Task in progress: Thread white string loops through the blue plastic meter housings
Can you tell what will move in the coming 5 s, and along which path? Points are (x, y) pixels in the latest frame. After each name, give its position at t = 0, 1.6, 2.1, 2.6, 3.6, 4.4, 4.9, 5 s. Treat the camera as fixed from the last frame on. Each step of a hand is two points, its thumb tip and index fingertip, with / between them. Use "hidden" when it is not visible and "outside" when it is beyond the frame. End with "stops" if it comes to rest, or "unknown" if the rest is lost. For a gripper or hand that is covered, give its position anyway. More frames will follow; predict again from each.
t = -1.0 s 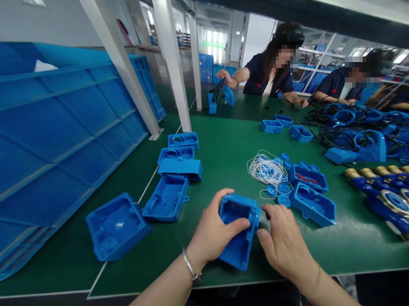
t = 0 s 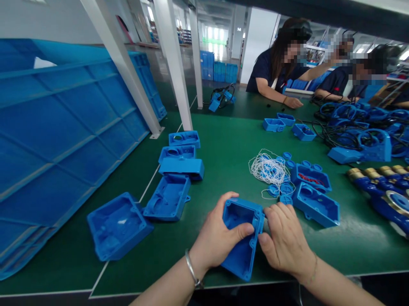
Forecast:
blue plastic meter housing: (242, 237) (236, 231) stops
white string loop: hidden hidden (292, 158) (303, 132) (341, 135) (284, 194) (239, 231) (235, 226)
bundle of white string loops: (268, 169) (268, 169) (268, 169) (268, 169) hidden (256, 169) stops
right hand: (260, 236)/(260, 222) (272, 177)/(277, 176) (301, 155)/(299, 155) (322, 124)/(316, 127) (361, 110)/(357, 114) (295, 174)/(292, 180) (252, 218)/(250, 221) (250, 209)/(247, 212)

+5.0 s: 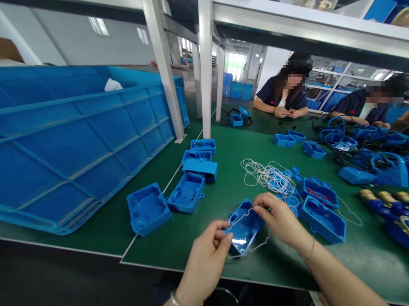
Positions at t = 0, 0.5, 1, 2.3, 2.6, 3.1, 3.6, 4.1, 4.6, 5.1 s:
blue plastic meter housing: (243, 227) (243, 228) (240, 226) (230, 226) (230, 227) (242, 229) (242, 224) (243, 222) (242, 222) (236, 222)
white string loop: (243, 219) (246, 213) (239, 210) hidden hidden hidden hidden hidden hidden hidden
left hand: (232, 233)/(232, 230) (230, 208)/(230, 212) (226, 209)/(224, 210) (224, 239)/(224, 217) (222, 246)/(224, 225) (221, 249)/(226, 227) (225, 255)/(242, 238) (236, 253)/(248, 226) (233, 243)/(230, 194) (231, 245)/(230, 198)
right hand: (257, 207)/(254, 210) (263, 216)/(261, 222) (254, 212)/(250, 215) (227, 234)/(224, 210) (227, 237)/(223, 212) (252, 222)/(244, 209) (249, 259)/(243, 238) (266, 260)/(266, 228) (256, 236)/(259, 200) (238, 231)/(241, 199)

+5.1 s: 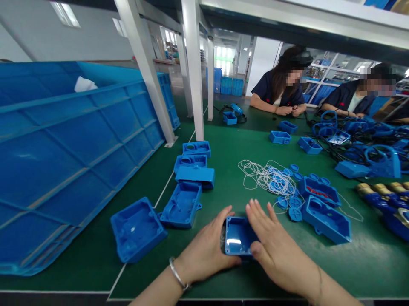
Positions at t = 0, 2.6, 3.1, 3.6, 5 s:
blue plastic meter housing: (242, 237) (285, 130) stops
blue housing with red parts: (319, 191) (319, 191) (319, 191) hidden (272, 179)
blue housing with round opening: (327, 220) (327, 220) (327, 220) (284, 204) (288, 205)
right hand: (246, 250)/(246, 210) (292, 141)/(292, 138) (316, 170)/(315, 165) unknown

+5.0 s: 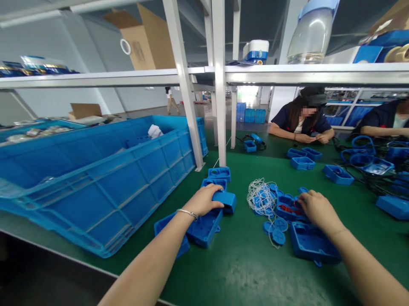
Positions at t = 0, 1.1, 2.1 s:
blue plastic meter housing: (222, 200) (251, 219) (245, 247)
left hand: (225, 202)/(224, 189) (245, 224)/(242, 219) (274, 206)/(275, 204)
right hand: (300, 202)/(301, 204) (311, 201)/(309, 201) (281, 230)/(272, 224)

